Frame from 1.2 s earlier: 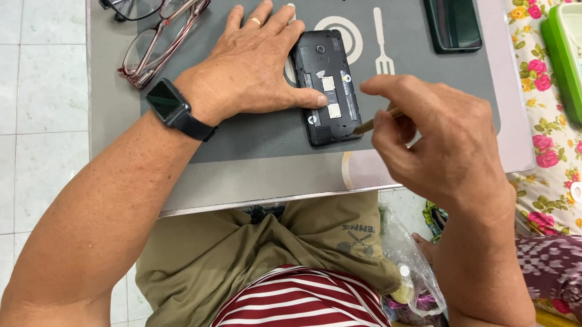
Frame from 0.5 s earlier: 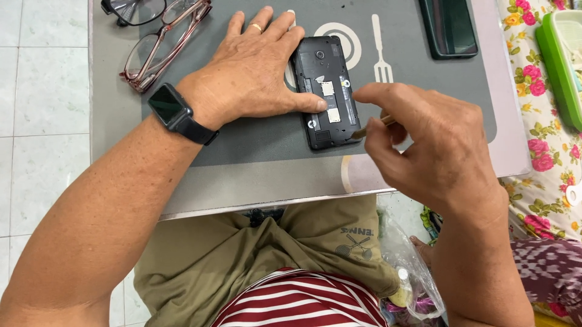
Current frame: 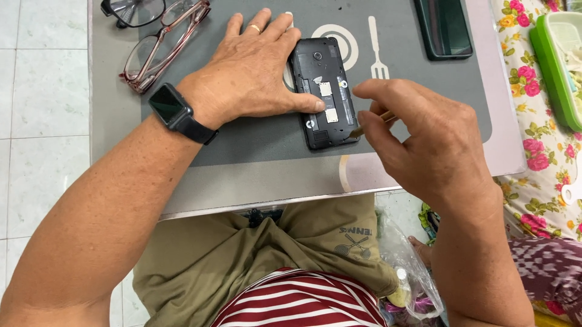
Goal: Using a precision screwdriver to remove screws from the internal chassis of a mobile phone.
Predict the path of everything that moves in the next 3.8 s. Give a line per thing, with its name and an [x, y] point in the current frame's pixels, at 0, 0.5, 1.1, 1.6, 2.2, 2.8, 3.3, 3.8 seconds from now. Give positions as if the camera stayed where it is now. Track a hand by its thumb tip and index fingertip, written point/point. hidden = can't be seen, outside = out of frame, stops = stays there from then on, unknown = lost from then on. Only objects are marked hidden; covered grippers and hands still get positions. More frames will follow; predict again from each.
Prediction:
brass-colored precision screwdriver: [385, 118] [381, 120] [382, 121] [382, 119] [380, 119] [391, 118] [392, 118] [403, 115]
left hand: [324, 107]/[298, 36] [323, 108]/[298, 36] [324, 107]/[297, 37] [322, 108]/[298, 35] [323, 108]/[297, 38] [320, 109]/[305, 35] [324, 120]/[333, 52] [326, 136]/[344, 86]
right hand: [369, 108]/[360, 94] [371, 113]/[355, 94] [370, 114]/[353, 93] [361, 117]/[356, 91] [375, 121]/[352, 88] [378, 114]/[371, 79] [382, 125]/[367, 85] [395, 116]/[398, 74]

